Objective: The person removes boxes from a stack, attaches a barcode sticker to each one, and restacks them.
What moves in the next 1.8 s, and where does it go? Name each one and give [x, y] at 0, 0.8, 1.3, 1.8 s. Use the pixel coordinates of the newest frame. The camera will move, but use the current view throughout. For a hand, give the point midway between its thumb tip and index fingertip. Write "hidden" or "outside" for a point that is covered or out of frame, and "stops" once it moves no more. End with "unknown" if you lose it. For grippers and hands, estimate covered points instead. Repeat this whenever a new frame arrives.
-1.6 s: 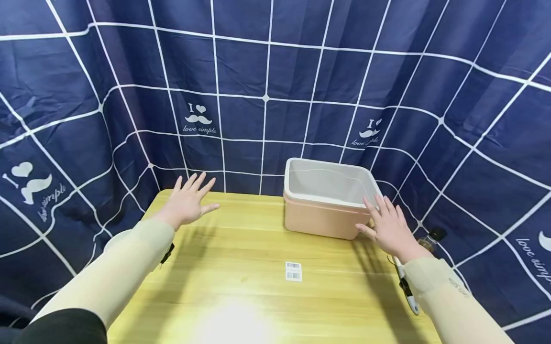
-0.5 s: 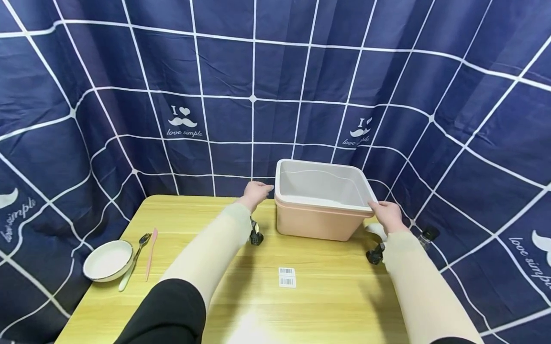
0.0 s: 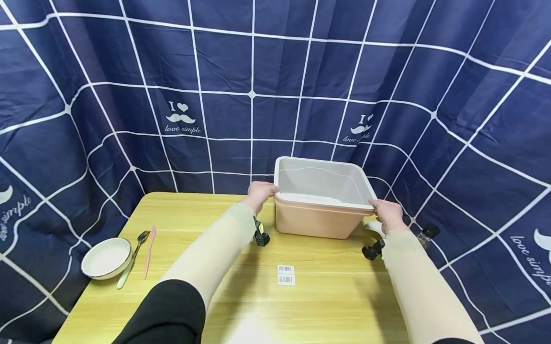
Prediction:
white plastic box: [323, 183] [326, 181] [330, 166] [295, 137]
left hand: [286, 188] [287, 181] [286, 161] [239, 138]
right hand: [378, 201] [386, 195] [399, 172] [367, 148]

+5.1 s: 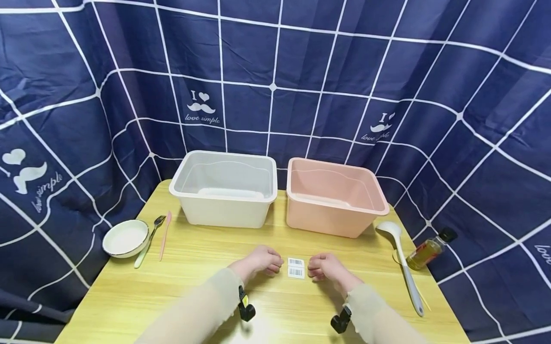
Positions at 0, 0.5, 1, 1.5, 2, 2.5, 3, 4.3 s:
barcode sticker: [296, 263] [295, 263] [291, 243] [287, 247] [289, 247] stops
barcode sticker: [296, 272] [295, 272] [292, 254] [286, 257] [284, 262] [285, 265] [283, 265] hidden
light blue sticker backing sheet: [296, 269] [295, 268] [291, 249] [286, 253] [284, 259] [286, 258] [284, 257] hidden
left hand: [290, 262] [294, 267] [294, 253] [292, 253] [291, 258] [288, 260] [284, 261] [281, 247]
right hand: [318, 265] [312, 266] [310, 245] [293, 249] [292, 254] [300, 250] [306, 247] [306, 245]

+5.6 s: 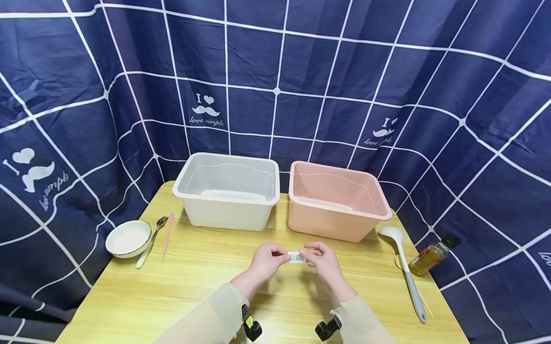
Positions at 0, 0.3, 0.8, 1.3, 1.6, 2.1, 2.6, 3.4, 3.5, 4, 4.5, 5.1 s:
barcode sticker: [296, 257] [301, 258] [317, 253] [330, 230] [336, 225] stops
left hand: [297, 260] [303, 260] [319, 256] [334, 233] [338, 231] [337, 231] [336, 231] [338, 231] [338, 231] [338, 231] [337, 232] [332, 235]
right hand: [310, 251] [319, 257] [336, 254] [347, 234] [351, 229] [350, 226] [351, 225] [352, 225] [352, 226] [354, 226] [347, 229] [350, 237]

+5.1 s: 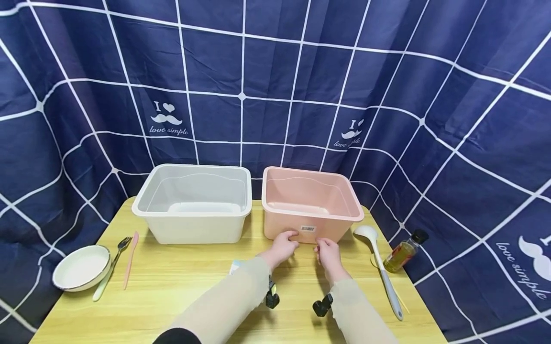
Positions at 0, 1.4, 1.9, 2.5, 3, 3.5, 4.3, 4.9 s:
barcode sticker: hidden [240, 281] [251, 272] [247, 275] [249, 277] [253, 280] [256, 273] [256, 273]
light blue sticker backing sheet: [236, 266] [240, 275] [248, 266] [243, 266] [244, 268] [246, 271] [241, 267] [238, 269]
left hand: [307, 240] [242, 276] [251, 274] [254, 273] [257, 275] [254, 278] [244, 275] [240, 276]
right hand: [325, 241] [256, 280] [268, 265] [254, 276] [258, 277] [263, 276] [271, 272] [275, 273]

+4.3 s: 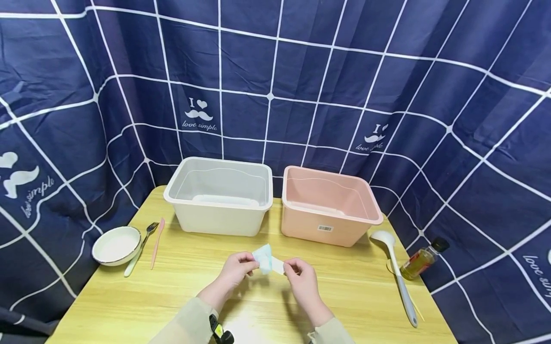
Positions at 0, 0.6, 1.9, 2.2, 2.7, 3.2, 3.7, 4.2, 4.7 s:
barcode sticker: [277, 266] [279, 265] [277, 265] [277, 268] [267, 263] [257, 259] [232, 252] [217, 234] [220, 225]
light blue sticker backing sheet: [263, 259] [260, 261] hidden hidden hidden [246, 276] stops
left hand: [265, 267] [261, 268] [276, 263] [286, 274] [278, 271] [258, 262] [234, 257] [219, 236] [222, 226]
right hand: [291, 267] [296, 267] [293, 268] [288, 268] [279, 268] [274, 259] [243, 258] [227, 246] [229, 235]

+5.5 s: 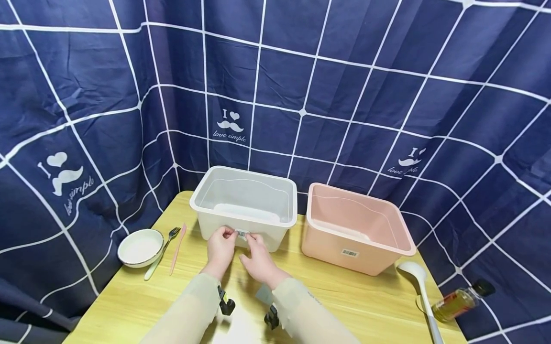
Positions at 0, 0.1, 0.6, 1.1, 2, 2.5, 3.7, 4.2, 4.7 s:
white plastic box: [244, 208] [244, 208] [244, 208] [244, 208] [244, 208] [244, 208] [242, 210] [237, 197] [309, 162]
barcode sticker: [242, 234] [242, 234] [243, 234] [241, 233] [242, 233] [242, 233] [242, 235] [237, 224] [308, 196]
left hand: [243, 234] [243, 234] [244, 235] [244, 235] [245, 240] [243, 246] [200, 205] [186, 192] [251, 164]
right hand: [251, 245] [252, 244] [252, 246] [250, 246] [251, 248] [257, 252] [298, 227] [302, 212] [391, 180]

